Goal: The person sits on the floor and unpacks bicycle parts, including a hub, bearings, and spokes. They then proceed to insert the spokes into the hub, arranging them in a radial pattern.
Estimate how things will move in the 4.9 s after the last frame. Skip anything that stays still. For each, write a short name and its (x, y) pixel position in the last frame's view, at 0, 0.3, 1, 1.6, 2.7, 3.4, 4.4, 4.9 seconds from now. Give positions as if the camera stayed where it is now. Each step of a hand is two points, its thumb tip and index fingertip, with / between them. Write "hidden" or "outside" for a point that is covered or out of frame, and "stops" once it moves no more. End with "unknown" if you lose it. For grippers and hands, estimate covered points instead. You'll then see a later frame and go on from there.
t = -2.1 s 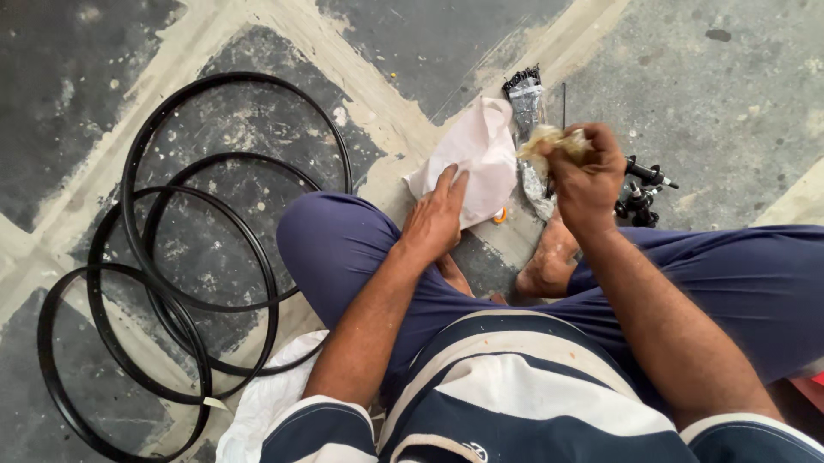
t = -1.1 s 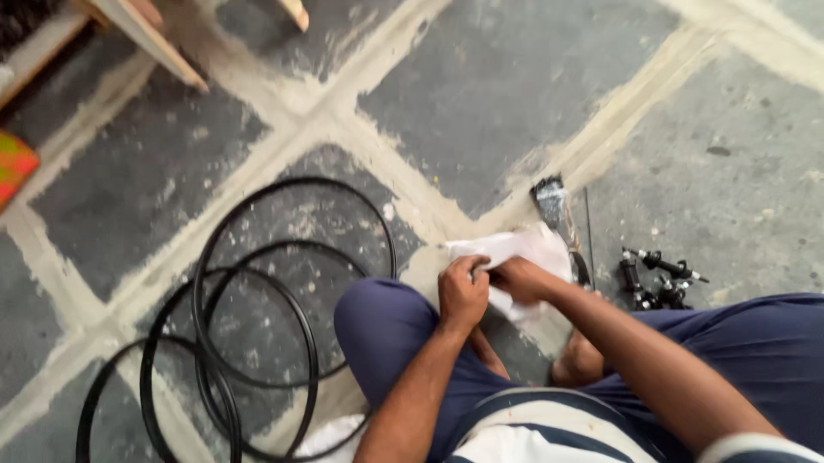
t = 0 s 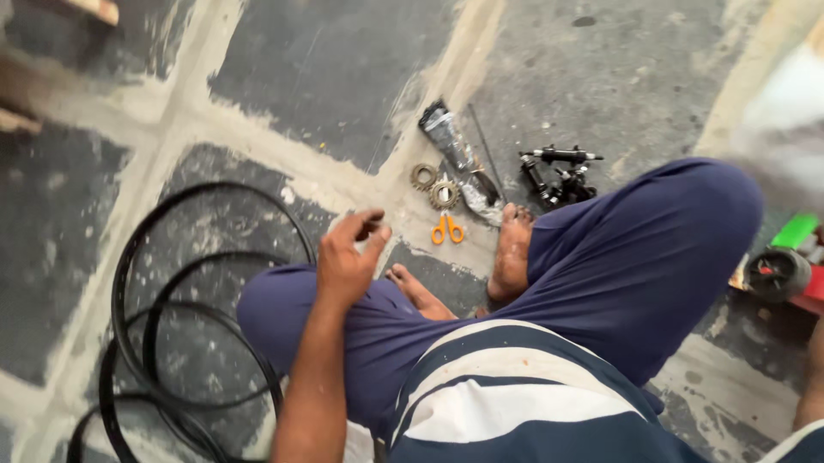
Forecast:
white bag: (788, 118) (759, 217) (770, 192) (770, 192) (770, 192) (770, 192) (770, 192) hidden
large bundle of black spokes: (457, 154) (457, 154) (457, 154) (453, 173) (409, 163) (418, 192) (537, 95) (470, 139)
clear plastic sleeve: (463, 167) (463, 167) (463, 167) (457, 187) (421, 182) (427, 226) (436, 204) (383, 197)
left hand: (385, 231)/(380, 214) (217, 212)/(227, 190) (133, 267)/(175, 216) (164, 235)/(211, 204) (404, 108)/(392, 105) (437, 169)/(424, 160) (448, 219)/(431, 215) (403, 201)/(401, 205)
right hand: (781, 20)/(777, 20) (515, 136)/(513, 134) (518, 113)/(517, 107) (474, 192)/(486, 177) (438, 191)/(449, 169) (441, 187)/(438, 138) (566, 39)/(569, 57) (450, 119)/(463, 110)

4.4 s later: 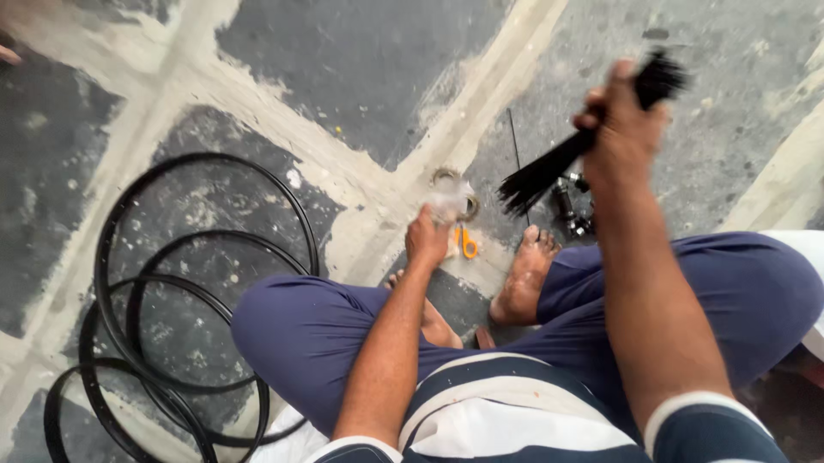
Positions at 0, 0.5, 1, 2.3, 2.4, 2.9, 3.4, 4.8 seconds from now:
large bundle of black spokes: (590, 135) (503, 151) (497, 165) (518, 150) stops
clear plastic sleeve: (447, 206) (397, 195) (384, 188) (559, 228) (564, 223) (539, 211) (387, 179) (512, 161)
small packet of silver spoke nipples: hidden hidden hidden (450, 198) (454, 196) (432, 181) hidden (482, 257)
left hand: (454, 219)/(437, 211) (412, 194)/(409, 197) (395, 190)/(402, 186) (436, 189)/(448, 167) (436, 190)/(441, 171) (415, 166)/(414, 172) (317, 172)/(325, 175) (459, 218)/(448, 186)
right hand: (627, 68)/(623, 86) (474, 112)/(490, 105) (485, 150)/(502, 110) (468, 201)/(457, 184) (470, 195)/(460, 179) (455, 195)/(444, 175) (462, 218)/(463, 205) (479, 210)/(472, 188)

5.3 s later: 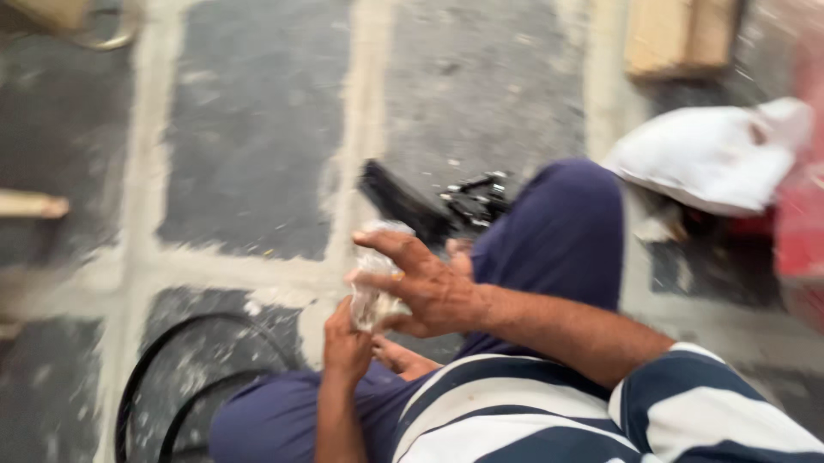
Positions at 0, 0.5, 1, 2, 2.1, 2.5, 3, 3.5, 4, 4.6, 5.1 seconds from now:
white bag: (708, 154) (708, 154) (678, 146) (497, 190) (473, 195) (365, 221) (383, 309) (393, 301) (407, 312) (348, 224) (618, 104)
clear plastic sleeve: (377, 277) (674, 207) hidden hidden hidden hidden (409, 249) hidden hidden hidden hidden
left hand: (373, 316)/(376, 291) (437, 295)/(423, 261) (424, 284)/(418, 272) (411, 276)/(407, 265) (406, 267)/(402, 256) (394, 246)/(348, 222) (362, 294)/(356, 295) (364, 303)/(363, 302) (382, 297)/(380, 289) (437, 193)/(435, 180) (378, 287)/(373, 276)
right hand: (382, 322)/(355, 275) (643, 202)/(648, 180) (672, 173)/(717, 163) unknown

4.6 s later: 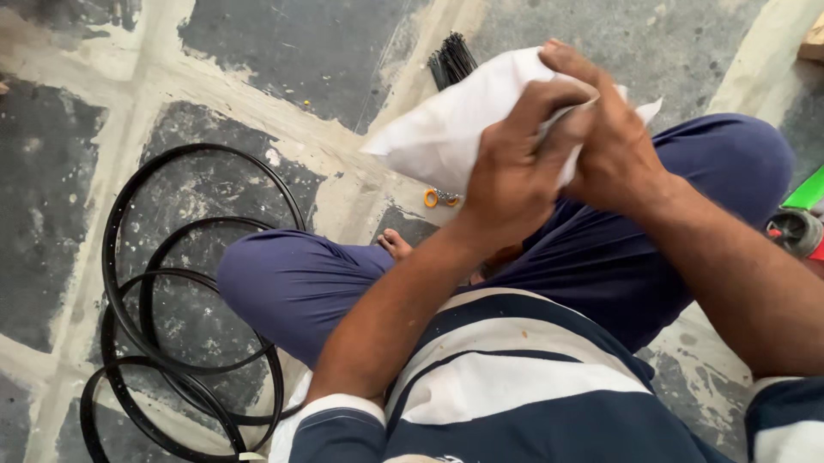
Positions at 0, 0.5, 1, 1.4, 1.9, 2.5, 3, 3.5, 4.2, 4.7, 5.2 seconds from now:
white bag: (470, 122) (774, 79) (732, 132) (732, 132) (732, 132) (732, 132) (732, 132) (732, 132) (732, 132) hidden hidden
black bicycle hub: hidden (583, 158) (583, 158) (583, 158) (592, 146) (338, 155) (307, 164) (296, 161) (287, 170) (291, 163) (260, 185)
small bunch of black spokes: hidden hidden hidden hidden hidden hidden (497, 126) (471, 76) (450, 46) (402, 125) (423, 89)
left hand: (566, 117)/(566, 98) (407, 194)/(403, 180) (389, 169)/(381, 151) (384, 132)/(371, 115) (387, 127)/(377, 114) (369, 148)/(358, 132) (306, 143)/(315, 136) (306, 137)/(299, 124) (258, 141)/(266, 129) (254, 157)/(256, 144) (265, 166)/(269, 147)
right hand: (533, 150)/(552, 75) (718, 70)/(741, 56) (622, 147)/(637, 127) (578, 96)/(587, 74) (577, 114)/(581, 123) (416, 76)/(427, 75) (490, 129)/(496, 121) (462, 92)/(459, 93) (417, 79)/(405, 83) (391, 115)/(373, 142) (397, 93)/(386, 135)

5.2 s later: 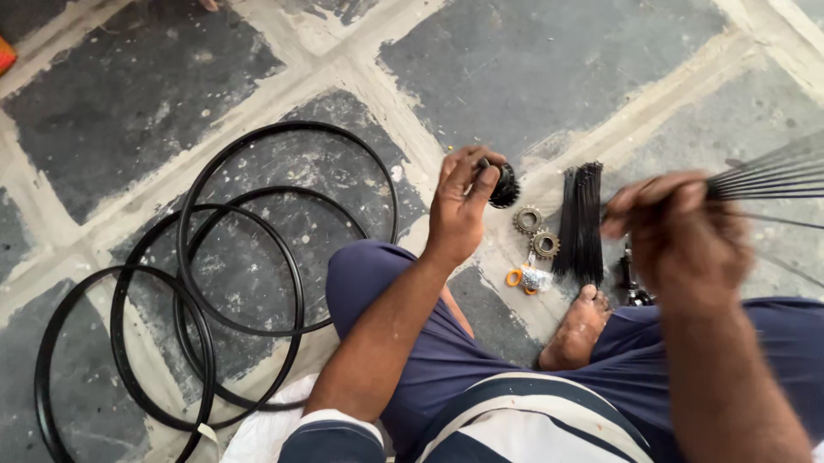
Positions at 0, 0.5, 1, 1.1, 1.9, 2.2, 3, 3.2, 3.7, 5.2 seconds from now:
black bicycle hub: (498, 183) (508, 188) (508, 191) (512, 198) (496, 180) (498, 183) (502, 190) stops
small bunch of black spokes: (708, 189) (647, 157) (577, 155) (520, 158) (546, 227) (528, 224) (513, 214) (514, 215) (512, 216) (569, 196)
left hand: (492, 172)/(500, 161) (514, 181)/(513, 165) (515, 184)/(515, 168) (513, 183)/(515, 168) (499, 169)/(502, 154) (501, 172)/(505, 158) (503, 180)/(508, 167) stops
right hand: (678, 181)/(645, 202) (622, 152)/(600, 156) (554, 156)/(553, 154) (519, 169)/(523, 163) (530, 229)/(525, 231) (508, 225)/(507, 224) (496, 214)/(497, 215) (497, 215)/(498, 215) (497, 218)/(498, 218) (543, 187)/(539, 192)

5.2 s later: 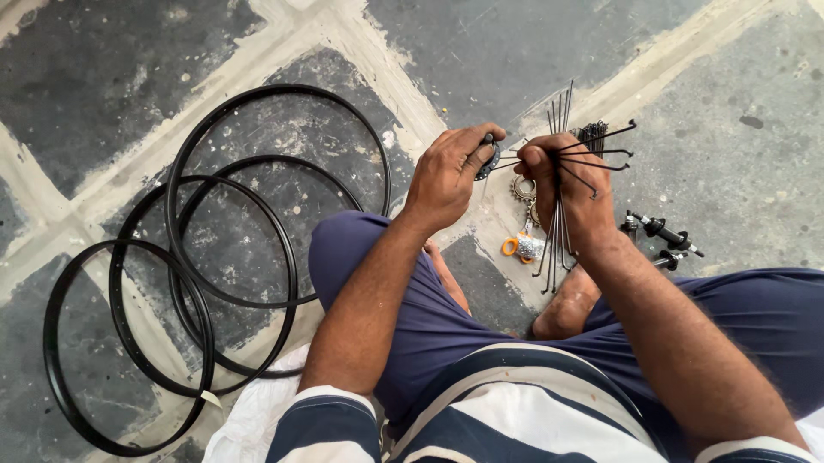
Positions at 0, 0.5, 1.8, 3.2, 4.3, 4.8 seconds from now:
black bicycle hub: (487, 157) (486, 159) (492, 165) (483, 155) (477, 150) (464, 145)
small bunch of black spokes: (558, 157) (586, 145) (550, 148) (548, 132) (575, 133) (587, 133)
left hand: (492, 146)/(498, 132) (491, 145)/(497, 133) (492, 145)/(501, 134) (483, 142)/(492, 128) (476, 133)/(483, 120) (464, 132)/(470, 119)
right hand: (529, 148)/(527, 153) (566, 129)/(551, 145) (538, 134)/(531, 144) (539, 128)/(526, 132) (543, 126)/(536, 120) (559, 116)/(547, 122)

